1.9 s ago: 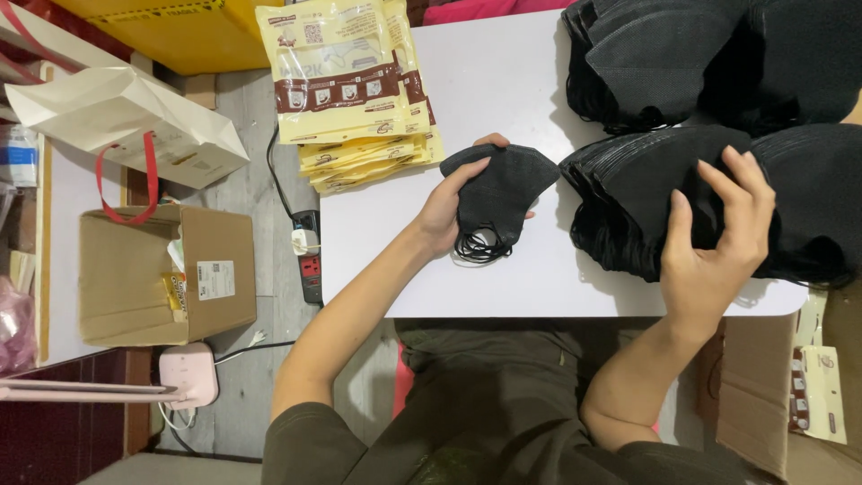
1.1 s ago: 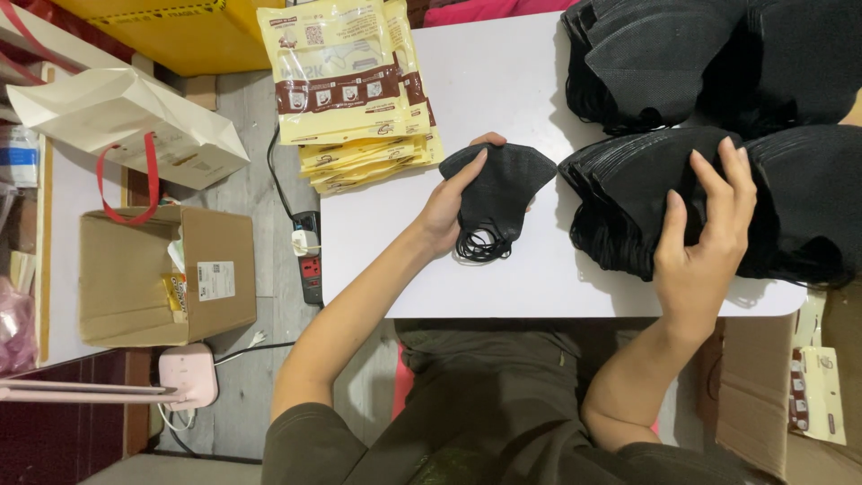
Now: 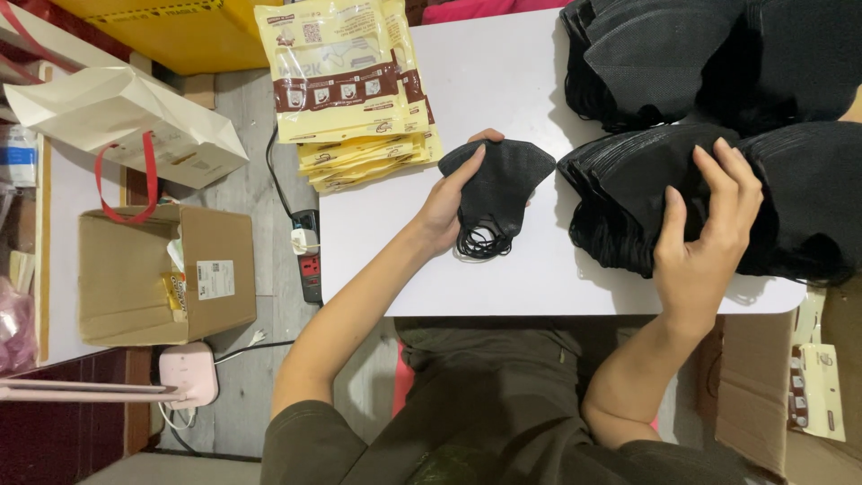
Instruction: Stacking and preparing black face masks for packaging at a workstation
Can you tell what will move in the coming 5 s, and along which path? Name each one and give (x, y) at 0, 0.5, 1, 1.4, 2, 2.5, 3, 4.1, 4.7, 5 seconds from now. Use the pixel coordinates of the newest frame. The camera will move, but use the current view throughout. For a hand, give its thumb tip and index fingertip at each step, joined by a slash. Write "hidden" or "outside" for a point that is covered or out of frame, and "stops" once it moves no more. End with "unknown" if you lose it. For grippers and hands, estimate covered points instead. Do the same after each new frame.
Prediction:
single black face mask: (675, 185) (675, 185) (676, 184) (677, 182) (680, 180) (683, 204) (694, 207) (722, 234) (676, 237) (603, 252)
right hand: (680, 188)/(698, 151) (679, 188)/(702, 152) (679, 186)/(715, 153) (679, 186)/(713, 159) (686, 190)/(720, 202) (690, 189)/(713, 222) (724, 194)/(763, 196) (797, 243)/(797, 238) (751, 237)/(732, 239) (656, 255)/(673, 234)

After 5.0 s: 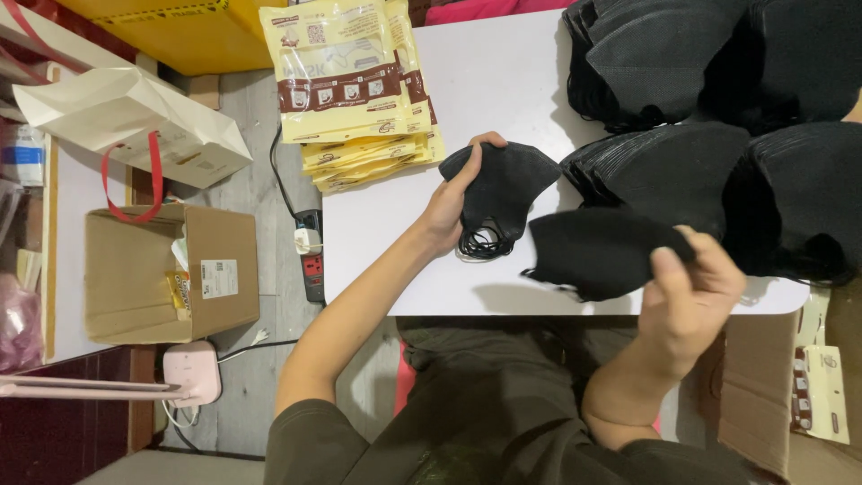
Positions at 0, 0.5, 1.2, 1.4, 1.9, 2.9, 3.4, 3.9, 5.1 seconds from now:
small stack of black face masks: (501, 187) (501, 187) (502, 202) (501, 202) (497, 207) (516, 264) (469, 306) (501, 273) (506, 223)
single black face mask: (606, 252) (472, 260) (498, 208) (498, 209) hidden hidden hidden hidden hidden
left hand: (478, 147)/(500, 148) (474, 145)/(504, 145) (419, 142)/(522, 158) (431, 144)/(523, 159) (484, 166)/(507, 167) unknown
right hand: (660, 255)/(677, 234) (508, 253)/(518, 266) (536, 206)/(546, 234) (537, 206)/(549, 232) (521, 214)/(518, 215) (547, 242)/(535, 239) (488, 290)/(492, 307) (529, 254)/(518, 261) (542, 213)/(528, 214)

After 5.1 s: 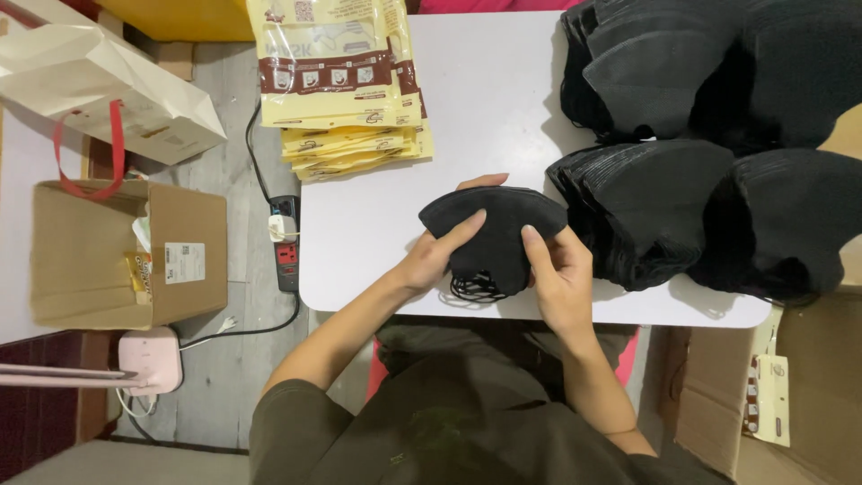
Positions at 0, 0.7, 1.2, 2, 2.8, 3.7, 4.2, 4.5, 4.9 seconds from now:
small stack of black face masks: (493, 236) (489, 244) (489, 241) (502, 222) (502, 205) stops
left hand: (484, 219)/(506, 185) (477, 234)/(494, 203) (473, 221)/(493, 194) (494, 207)/(517, 163) (496, 176)/(502, 163) (493, 166)/(515, 140) (492, 166)/(505, 150) stops
right hand: (529, 227)/(515, 228) (523, 225)/(505, 219) (530, 225)/(518, 249) (549, 208)/(544, 233) (682, 203)/(698, 188) (659, 203)/(682, 164) (658, 202)/(683, 163) (655, 201)/(687, 163) (656, 201)/(699, 167)

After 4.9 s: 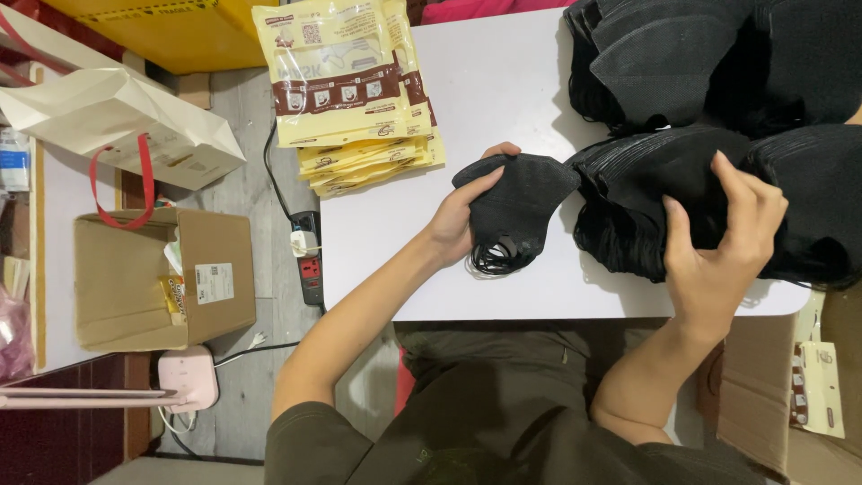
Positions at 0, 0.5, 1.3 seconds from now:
single black face mask: (681, 183) (686, 185) (690, 216)
right hand: (676, 194)/(718, 157) (696, 205)/(702, 204) (713, 208)/(706, 217)

